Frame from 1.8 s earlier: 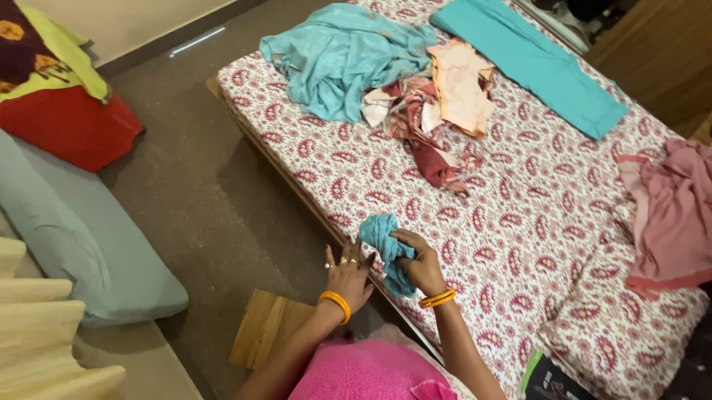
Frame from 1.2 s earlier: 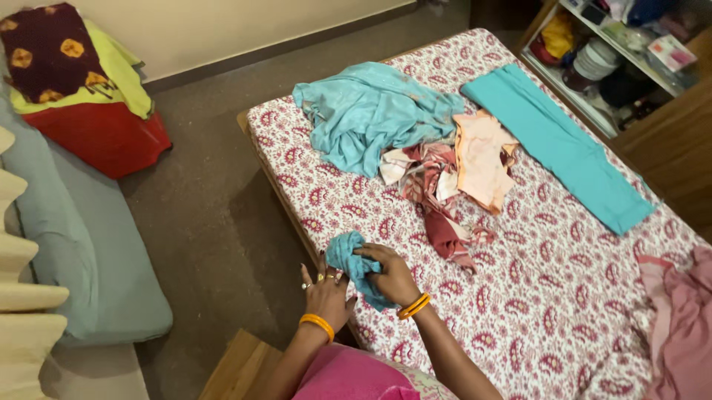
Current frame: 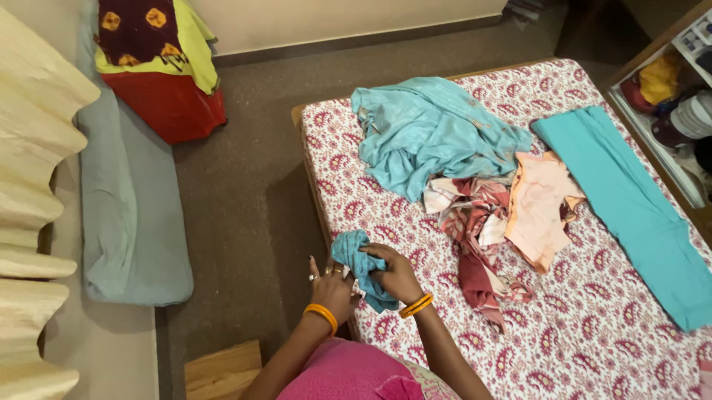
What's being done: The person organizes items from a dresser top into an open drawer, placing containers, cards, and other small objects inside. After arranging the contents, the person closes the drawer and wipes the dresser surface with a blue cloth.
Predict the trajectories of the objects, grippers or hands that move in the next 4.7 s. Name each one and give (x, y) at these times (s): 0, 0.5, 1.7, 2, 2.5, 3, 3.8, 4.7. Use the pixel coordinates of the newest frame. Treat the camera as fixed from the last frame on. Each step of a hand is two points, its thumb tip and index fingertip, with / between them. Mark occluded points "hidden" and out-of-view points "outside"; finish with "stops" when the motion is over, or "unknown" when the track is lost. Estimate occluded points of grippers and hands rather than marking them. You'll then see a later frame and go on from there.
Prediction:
crumpled blue patterned cloth: (363, 267) (295, 184) outside outside outside outside outside outside
left hand: (359, 300)/(350, 281) (296, 242)/(294, 204) (265, 40)/(264, 5) (262, 7)/outside outside outside outside outside
right hand: (374, 278)/(362, 249) (322, 200)/(318, 186) (302, 9)/(288, 8) outside outside outside outside outside

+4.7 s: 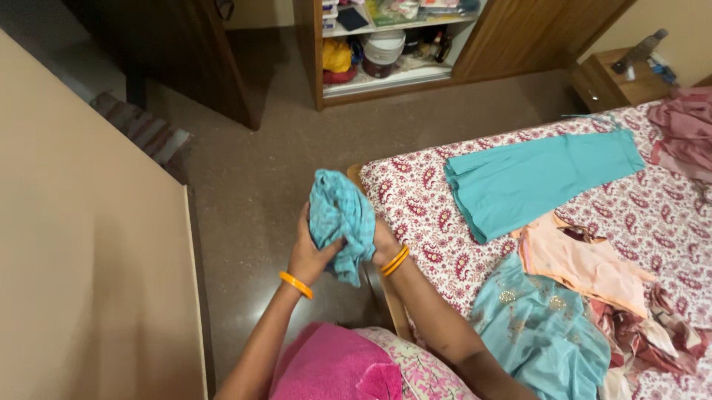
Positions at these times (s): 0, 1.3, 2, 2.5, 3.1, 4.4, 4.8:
crumpled blue patterned cloth: (343, 222) (318, 85) (378, 53) (389, 53) (373, 6) stops
wooden sliding wardrobe door: (510, 38) (510, 38) (510, 38) (510, 38) (510, 38) outside outside
left hand: (344, 239)/(307, 200) (306, 38)/(307, 39) outside outside outside outside outside
right hand: (353, 209)/(335, 204) (315, 44)/(326, 30) (370, 14)/(382, 9) (391, 11)/(400, 14) outside outside outside

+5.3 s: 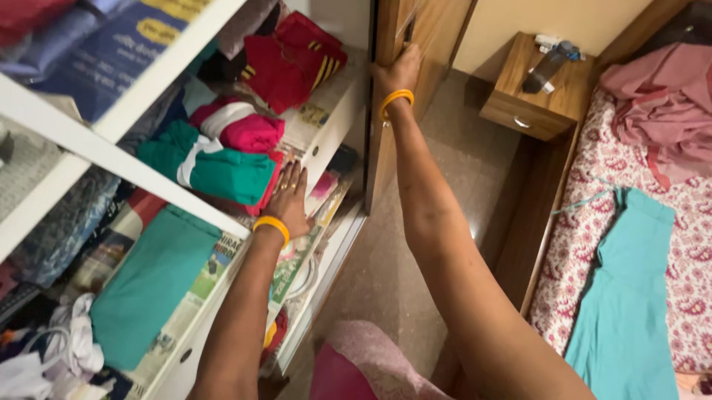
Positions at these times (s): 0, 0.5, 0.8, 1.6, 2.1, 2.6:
wooden sliding wardrobe door: (406, 61) (382, 115) (369, 140) (268, 170) (201, 250) (221, 254)
left hand: (311, 219)/(302, 165) (324, 296)/(334, 280) (324, 306)/(330, 287) (364, 323)/(374, 300) (375, 328)/(388, 309) (403, 297)/(409, 277)
right hand: (377, 63)/(403, 48) (353, 105)/(379, 91) (332, 138)/(358, 122) (238, 268)/(277, 240) (215, 395)/(208, 348) (282, 384)/(267, 373)

